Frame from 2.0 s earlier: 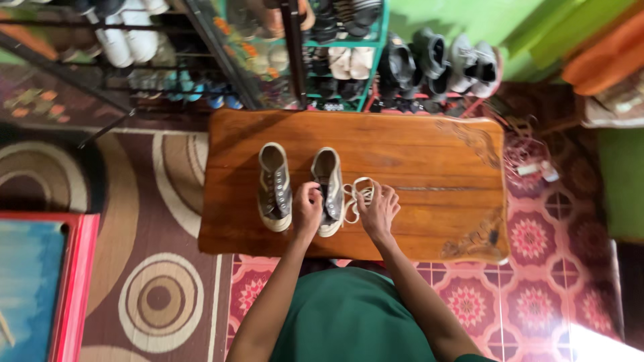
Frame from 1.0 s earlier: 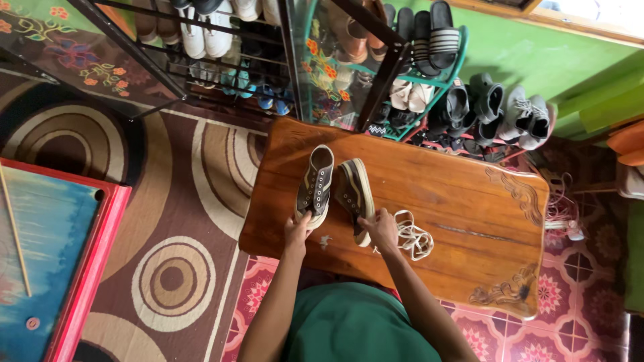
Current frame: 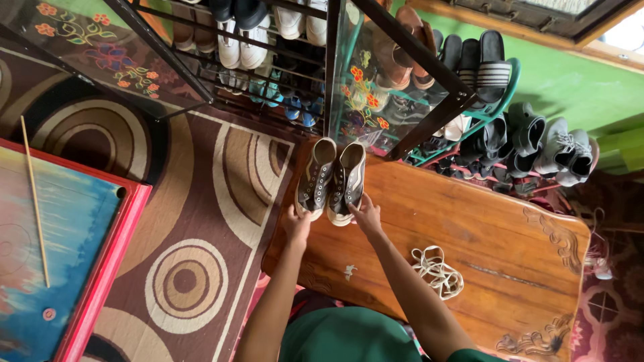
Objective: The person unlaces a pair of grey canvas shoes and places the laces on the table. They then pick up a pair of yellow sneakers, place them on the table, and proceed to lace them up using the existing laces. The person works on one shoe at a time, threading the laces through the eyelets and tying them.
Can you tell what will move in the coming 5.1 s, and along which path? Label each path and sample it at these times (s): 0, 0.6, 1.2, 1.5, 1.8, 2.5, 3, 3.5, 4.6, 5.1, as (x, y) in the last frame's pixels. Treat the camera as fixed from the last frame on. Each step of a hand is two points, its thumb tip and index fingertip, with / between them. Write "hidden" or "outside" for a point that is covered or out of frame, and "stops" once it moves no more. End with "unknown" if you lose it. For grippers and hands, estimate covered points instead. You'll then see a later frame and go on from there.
grey canvas shoe: (317, 179) (323, 166) stops
grey canvas shoe: (347, 183) (358, 168) stops
bundle of white shoelaces: (437, 273) (437, 273) (437, 271) (437, 271) (424, 254) (380, 218) (379, 183) (378, 185) (390, 174) (390, 174)
left hand: (310, 209)/(293, 201) (374, 240)/(365, 235) (431, 279)/(427, 249) (439, 278)/(438, 261) (429, 262)/(420, 262) (388, 224)/(391, 225) (374, 211)/(370, 204) (371, 220)/(375, 216) (311, 229)/(308, 218) (214, 207)/(212, 193)
right hand: (348, 204)/(358, 189) (413, 243)/(414, 233) (452, 285)/(450, 276) (446, 277)/(445, 271) (444, 257)/(443, 252) (402, 211)/(382, 225) (385, 173)/(384, 171) (373, 198)/(383, 187) (346, 230)/(344, 226) (264, 207)/(264, 202)

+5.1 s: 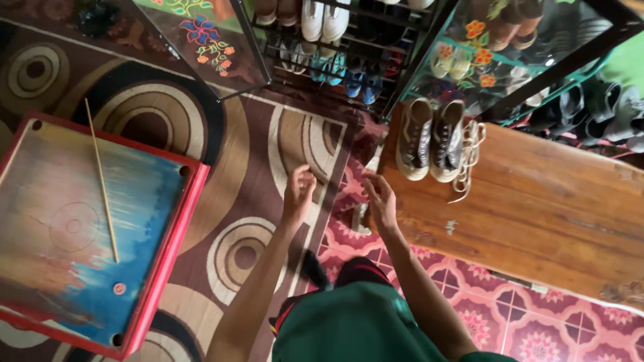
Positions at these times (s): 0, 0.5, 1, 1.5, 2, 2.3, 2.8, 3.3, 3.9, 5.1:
yellow and black sneaker: hidden hidden outside outside outside outside (295, 22) (313, 104) (355, 172) (481, 213)
yellow and black sneaker: hidden outside outside outside outside outside (322, 36) (331, 112) (374, 195) (596, 236)
black shoelace: hidden hidden hidden hidden hidden hidden outside (299, 97) (352, 171) (487, 215)
left hand: (315, 181)/(309, 169) (288, 126)/(284, 117) (270, 19)/(269, 12) outside outside outside (260, 35)/(270, 39) (278, 125)/(286, 126) (327, 194)/(332, 191) (473, 241)/(472, 236)
right hand: (366, 182)/(364, 177) (333, 123)/(332, 119) (317, 26)/(318, 24) outside outside outside (309, 62)/(305, 62) (321, 150)/(316, 149) (361, 232)/(356, 227) (527, 259)/(514, 261)

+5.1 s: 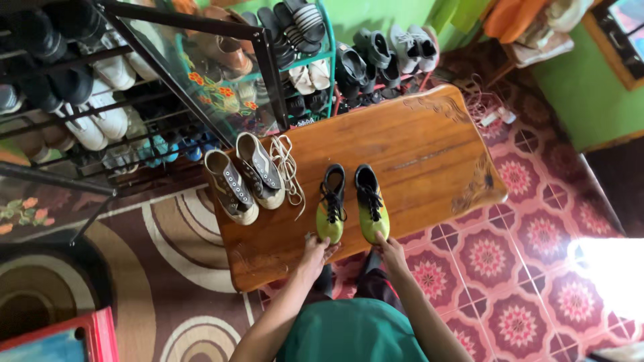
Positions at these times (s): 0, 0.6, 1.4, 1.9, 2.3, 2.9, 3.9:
yellow and black sneaker: (331, 205) (323, 193) (330, 193) (334, 198) (334, 201) stops
yellow and black sneaker: (371, 205) (360, 170) stops
black shoelace: (332, 206) (325, 196) (334, 200) (340, 201) (338, 206) (349, 199) (338, 202)
left hand: (329, 236)/(330, 232) (328, 218)/(330, 222) (330, 197)/(325, 181) (334, 194)/(332, 189) (334, 198)/(333, 194) stops
right hand: (377, 230)/(372, 235) (373, 212)/(385, 213) (336, 195)/(341, 196) (376, 185)/(378, 186) (350, 194)/(355, 180) (373, 192)/(370, 193) (339, 199)/(338, 194)

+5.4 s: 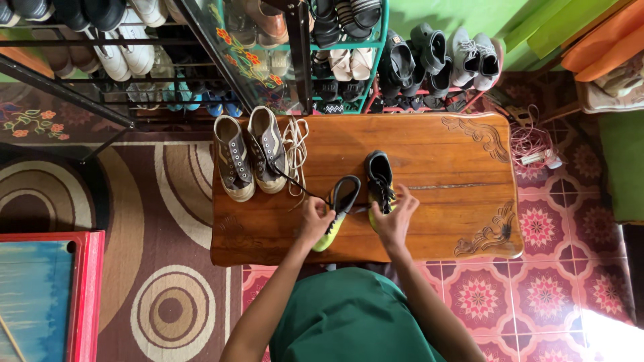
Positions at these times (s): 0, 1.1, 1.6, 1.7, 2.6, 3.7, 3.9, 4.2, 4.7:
yellow and black sneaker: (336, 213) (339, 215) (346, 213) (347, 214) (345, 215) (348, 212) (348, 214) (353, 212) (342, 213)
black shoelace: (330, 206) (338, 209) (347, 213) (348, 214) (346, 214) (353, 212) (356, 211) (355, 212) (343, 214)
left hand: (333, 209)/(322, 203) (341, 212)/(339, 201) (344, 207)/(343, 205) (345, 208)/(344, 206) (345, 207)/(343, 206) (346, 203)/(345, 202) (344, 204)/(342, 203) (356, 206)/(353, 201) (336, 211)/(333, 210)
right hand: (377, 204)/(400, 187) (344, 212)/(348, 210) (354, 217)/(361, 207) (351, 214)/(355, 203) (347, 210)/(347, 205) (366, 206)/(365, 205) (384, 210)/(386, 209) (364, 199)/(365, 195) (358, 202)/(360, 198)

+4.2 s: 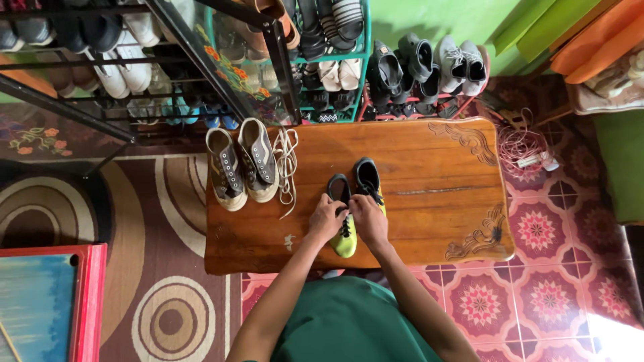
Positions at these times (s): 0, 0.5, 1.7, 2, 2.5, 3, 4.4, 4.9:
yellow and black sneaker: (342, 216) (332, 218) (329, 217) (329, 218) (326, 219) (329, 221) (334, 214) (335, 214)
black shoelace: (344, 216) (333, 219) (328, 219) (330, 220) (319, 217) (330, 222) (334, 216) (334, 214)
left hand: (345, 210)/(342, 206) (326, 217)/(324, 216) (328, 208)/(327, 197) (334, 211)/(331, 212) (301, 213)/(299, 211) (332, 213)/(331, 212) (323, 204)/(320, 210) (329, 204)/(324, 210)
right hand: (351, 203)/(353, 199) (347, 206)/(349, 203) (332, 218)/(341, 202) (332, 220)/(341, 203) (328, 221)/(337, 202) (332, 228)/(342, 213) (343, 212)/(343, 207) (334, 214)/(332, 207)

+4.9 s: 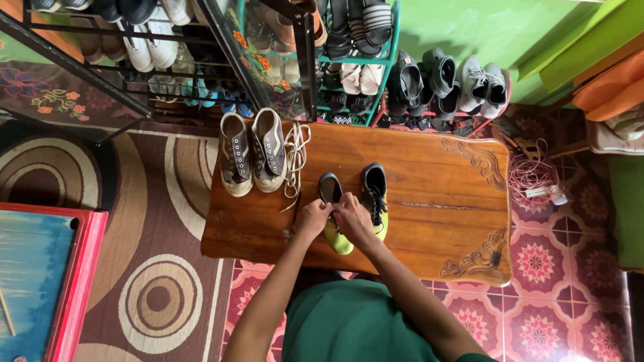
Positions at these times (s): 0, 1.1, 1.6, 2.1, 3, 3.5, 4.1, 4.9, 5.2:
left hand: (331, 203)/(325, 209) (327, 203)/(324, 212) (331, 202)/(328, 210) (325, 200)/(322, 208) (346, 215)/(344, 211) (324, 209)/(326, 209) (338, 210)/(335, 211) (339, 210)/(338, 206) (331, 212)/(329, 211)
right hand: (335, 214)/(333, 207) (355, 204)/(355, 201) (339, 215)/(339, 209) (379, 192)/(382, 191) (348, 211)/(346, 202) (338, 216)/(348, 202) (337, 220)/(345, 200) (337, 219)/(345, 197) (333, 222)/(340, 200)

